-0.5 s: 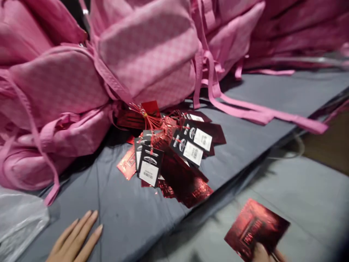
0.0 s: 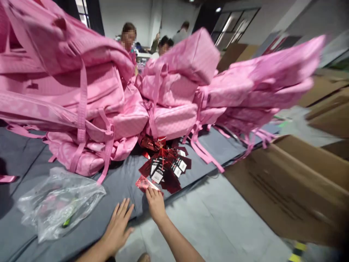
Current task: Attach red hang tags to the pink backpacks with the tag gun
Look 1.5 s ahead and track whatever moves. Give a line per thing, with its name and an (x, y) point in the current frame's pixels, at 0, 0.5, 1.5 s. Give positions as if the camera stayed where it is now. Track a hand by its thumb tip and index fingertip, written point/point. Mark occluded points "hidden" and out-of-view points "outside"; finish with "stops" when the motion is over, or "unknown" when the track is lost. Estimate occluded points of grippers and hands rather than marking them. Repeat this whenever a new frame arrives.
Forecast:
shiny red card tag: (146, 185) (147, 191) (219, 165)
left hand: (128, 224)/(134, 204) (95, 246)/(103, 237) (149, 159)/(146, 162)
right hand: (150, 195)/(145, 189) (151, 200)/(154, 198) (227, 166)/(218, 164)

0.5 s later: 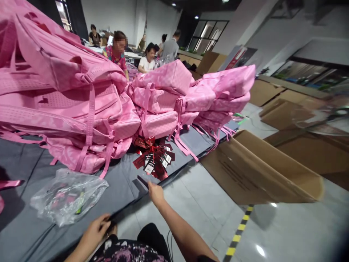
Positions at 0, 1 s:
shiny red card tag: (143, 182) (194, 157)
left hand: (109, 223)/(113, 218) (144, 156)/(142, 159)
right hand: (147, 188)/(149, 186) (199, 157)/(194, 156)

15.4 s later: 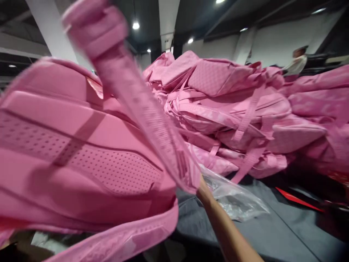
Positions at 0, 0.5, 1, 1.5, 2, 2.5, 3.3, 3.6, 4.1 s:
pink backpack: (82, 156) (140, 210) (142, 210) (149, 207) (150, 209) (151, 209) (147, 193) (146, 190) (144, 190)
green pen-shaped tool: hidden (180, 256) (143, 204) (177, 217) (180, 223) (185, 229) (194, 200) (188, 197) (179, 193)
right hand: (182, 169)/(180, 163) (167, 248)/(170, 239) (143, 205)/(143, 201) (167, 210)/(171, 209) (171, 216)/(174, 212) (184, 238)/(186, 223) (182, 194)/(182, 194) unknown

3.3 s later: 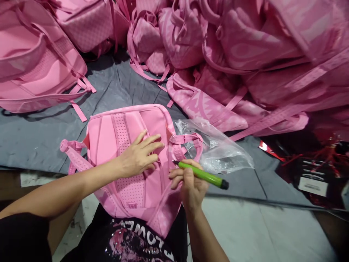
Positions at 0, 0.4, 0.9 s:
green pen-shaped tool: (202, 175) (194, 172) (183, 168)
left hand: (157, 164)/(152, 161) (154, 165)/(152, 161) (150, 161)/(152, 162)

